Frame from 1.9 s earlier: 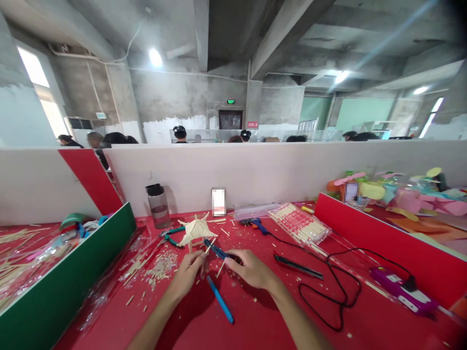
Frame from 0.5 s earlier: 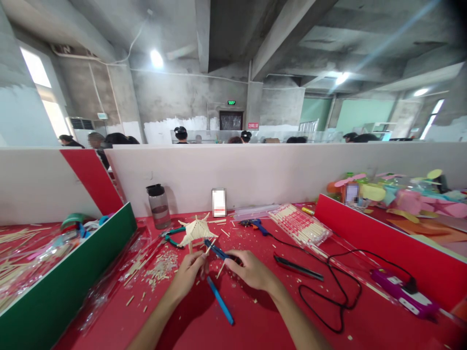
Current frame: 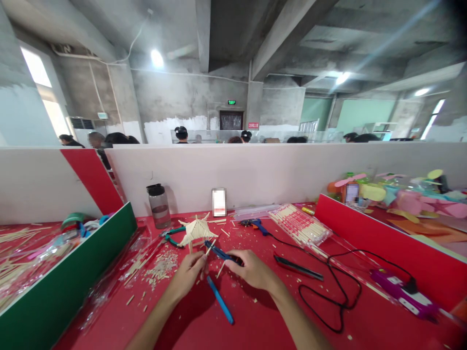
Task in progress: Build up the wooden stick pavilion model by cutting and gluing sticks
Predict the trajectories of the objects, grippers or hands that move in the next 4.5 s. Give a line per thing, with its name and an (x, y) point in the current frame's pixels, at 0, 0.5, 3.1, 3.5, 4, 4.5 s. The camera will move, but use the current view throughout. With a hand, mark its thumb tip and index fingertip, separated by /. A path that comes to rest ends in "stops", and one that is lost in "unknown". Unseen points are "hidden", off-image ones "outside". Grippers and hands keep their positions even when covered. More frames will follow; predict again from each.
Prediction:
blue-handled cutters: (218, 253) (218, 254) (215, 275) (214, 270) (230, 262) (230, 249)
right hand: (225, 261)/(220, 261) (227, 263)/(224, 267) (221, 276)/(229, 283) (219, 267)/(229, 279) (235, 265)/(241, 263) (232, 255)/(237, 241)

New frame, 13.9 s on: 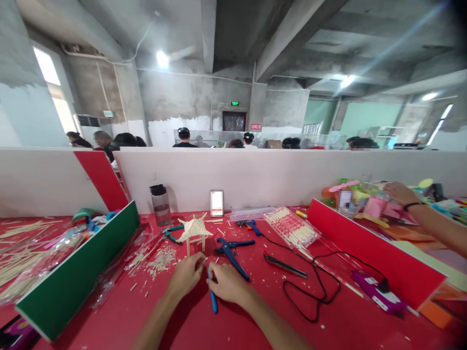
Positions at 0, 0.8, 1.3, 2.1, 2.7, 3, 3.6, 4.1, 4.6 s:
left hand: (201, 263)/(206, 264) (204, 271)/(209, 270) (203, 272)/(209, 272) (201, 274)/(208, 274) (202, 275)/(209, 274) (202, 275)/(209, 274) (200, 264)/(204, 266) (208, 262)/(209, 267) (211, 262)/(212, 268)
right hand: (211, 280)/(211, 278) (213, 281)/(211, 279) (213, 281)/(211, 280) (213, 283)/(210, 281) (212, 283)/(210, 283) (213, 284)/(210, 284) (213, 277)/(212, 276) (213, 263)/(210, 260) (215, 259)/(212, 261)

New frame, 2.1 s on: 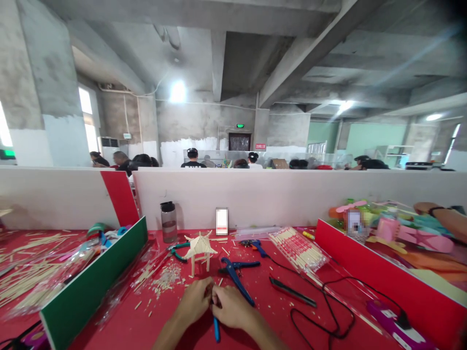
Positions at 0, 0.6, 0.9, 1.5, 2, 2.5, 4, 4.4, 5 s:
wooden stick: hidden hidden hidden (208, 282) (214, 281) (215, 282) (218, 273) (225, 263) (212, 256)
blue pen: (216, 323) (216, 323) (216, 323) (216, 310) stops
left hand: (206, 295)/(213, 296) (207, 296)/(214, 295) (207, 296)/(214, 295) (205, 284)/(209, 286) (213, 282)/(214, 288) (217, 282)/(217, 288) (218, 277)/(220, 282) (212, 267)/(210, 274) (207, 262)/(205, 269)
right hand: (218, 305)/(215, 304) (217, 306)/(214, 305) (217, 307)/(215, 306) (218, 299)/(217, 298) (218, 283)/(215, 280) (220, 279)/(217, 281) (220, 272)/(222, 273) (220, 266)/(221, 261) (211, 255)/(212, 253)

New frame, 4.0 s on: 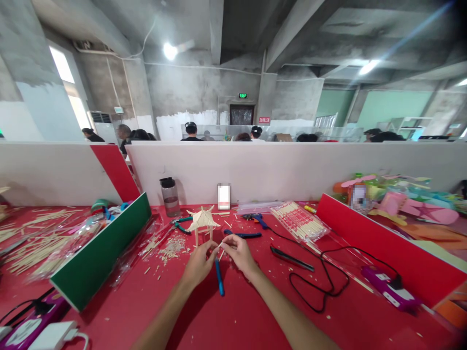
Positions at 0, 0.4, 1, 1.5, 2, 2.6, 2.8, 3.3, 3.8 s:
wooden stick: (220, 244) (226, 235) (213, 229) (214, 232) (214, 233) (214, 234) hidden hidden hidden
left hand: (220, 248)/(221, 252) (214, 239)/(211, 245) (208, 235)/(206, 240) stops
right hand: (222, 244)/(224, 244) (221, 238)/(223, 233) (212, 228)/(213, 226) (212, 233)/(212, 230) (213, 234)/(212, 231) (214, 234)/(213, 230) (214, 236)/(208, 227) (214, 236)/(207, 230) (214, 237)/(212, 228)

